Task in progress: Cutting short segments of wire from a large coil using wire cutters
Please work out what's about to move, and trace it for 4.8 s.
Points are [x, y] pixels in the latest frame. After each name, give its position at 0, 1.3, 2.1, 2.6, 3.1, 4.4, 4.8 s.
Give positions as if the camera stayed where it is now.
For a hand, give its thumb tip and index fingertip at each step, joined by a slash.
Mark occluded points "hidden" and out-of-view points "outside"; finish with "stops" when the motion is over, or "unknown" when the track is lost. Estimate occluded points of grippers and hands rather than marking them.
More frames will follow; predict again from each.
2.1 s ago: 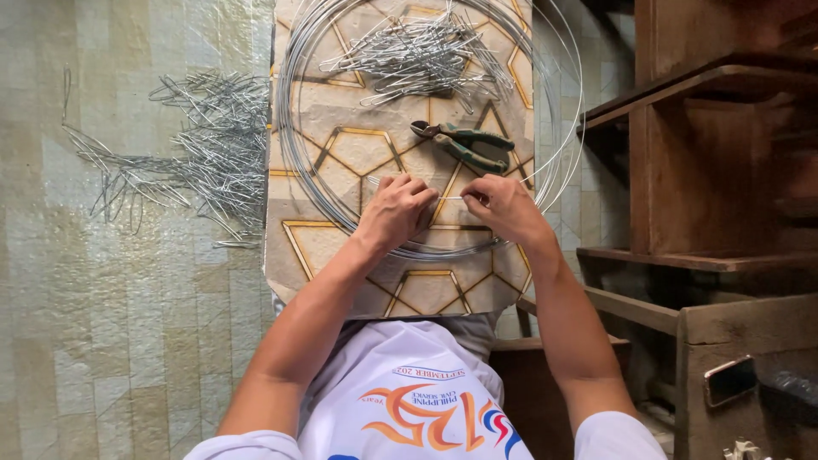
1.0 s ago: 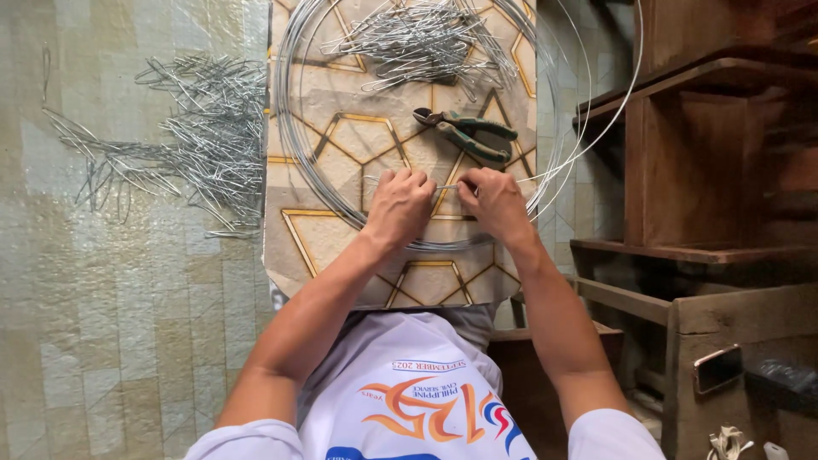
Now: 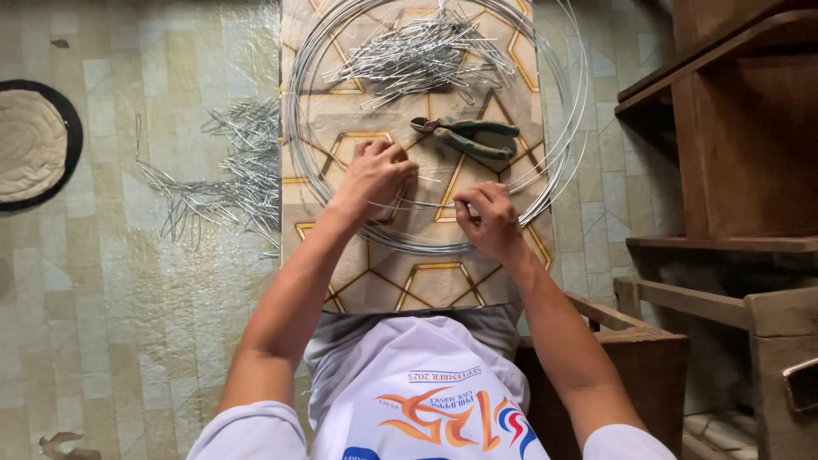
large coil of silver wire: [426, 121] [403, 112] [418, 111] [430, 113] [423, 113] [421, 109] [417, 110]
short straight wire piece: [412, 175] [414, 196] hidden hidden hidden hidden hidden
left hand: [413, 177]/[408, 174] [428, 194]/[437, 188] [449, 212]/[458, 205] [450, 209]/[447, 209] [452, 205]/[450, 205] [457, 190]/[465, 186] [455, 193]/[464, 186]
right hand: [457, 203]/[455, 202] [455, 183]/[458, 179] [467, 194]/[472, 190] [467, 194]/[472, 191] [464, 195]/[470, 191] [468, 178]/[470, 182] [465, 177]/[469, 182]

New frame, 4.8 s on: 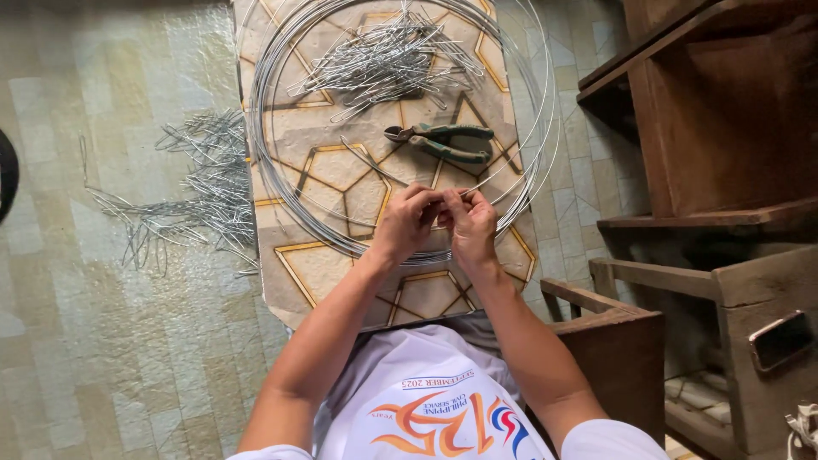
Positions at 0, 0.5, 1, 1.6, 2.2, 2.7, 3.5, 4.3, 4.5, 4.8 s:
short straight wire piece: hidden hidden hidden hidden [465, 191] [470, 192] [451, 216] [427, 196] [433, 197] [441, 199]
left hand: [439, 206]/[448, 199] [438, 205]/[444, 197] [437, 203]/[443, 195] [438, 199]/[441, 195] [431, 206]/[421, 199] [467, 239]/[463, 232] [345, 250]/[344, 252] [384, 196]/[386, 191] [385, 199]/[381, 183] [373, 193]/[379, 197]
right hand: [447, 189]/[451, 193] [450, 189]/[453, 194] [449, 188]/[451, 193] [453, 186]/[451, 189] [485, 174]/[486, 178] [499, 172]/[500, 174] [436, 215]/[438, 213] [430, 196]/[431, 194] [435, 190]/[433, 192] [440, 195]/[439, 194]

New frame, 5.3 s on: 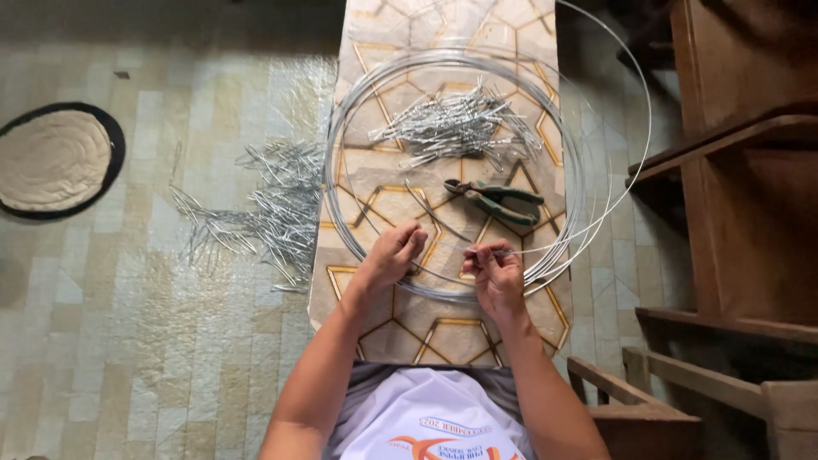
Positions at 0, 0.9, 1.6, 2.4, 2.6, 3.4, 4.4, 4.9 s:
left hand: [424, 230]/[418, 252] [428, 224]/[415, 250] [463, 252]/[454, 251] [464, 245]/[468, 242] [466, 246]/[470, 245] [466, 245]/[466, 241] [465, 245]/[472, 242] [462, 244]/[462, 244]

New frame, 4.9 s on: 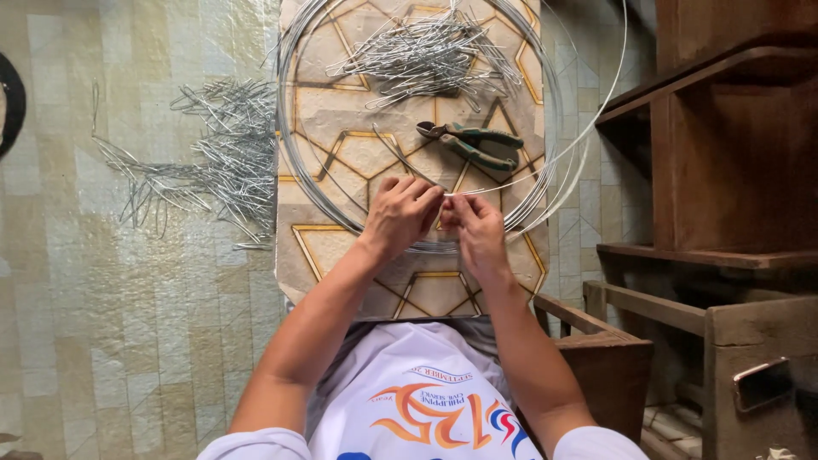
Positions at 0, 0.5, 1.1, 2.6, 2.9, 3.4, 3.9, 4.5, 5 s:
green-handled wire cutters: [469, 142] [468, 142] [473, 129] [493, 241] [494, 241] [496, 243] [496, 238] stops
short straight wire piece: [442, 194] [447, 198] [449, 197] [441, 196] [441, 196] [442, 199] [424, 199] [404, 198] [404, 198]
left hand: [440, 197]/[440, 197] [440, 208]/[440, 199] [437, 217]/[439, 198] [439, 197]/[437, 199] [438, 198]/[437, 200] [438, 200]/[439, 200] [451, 204]/[449, 195] [502, 197]/[496, 198] [498, 196]/[496, 194]
right hand: [458, 197]/[452, 199] [467, 169]/[475, 134] [478, 151]/[491, 147] [494, 243]/[493, 265] [495, 245]/[494, 265] [499, 257]/[491, 251] [467, 263]/[487, 250] [465, 252]/[488, 252] [468, 252]/[482, 251]

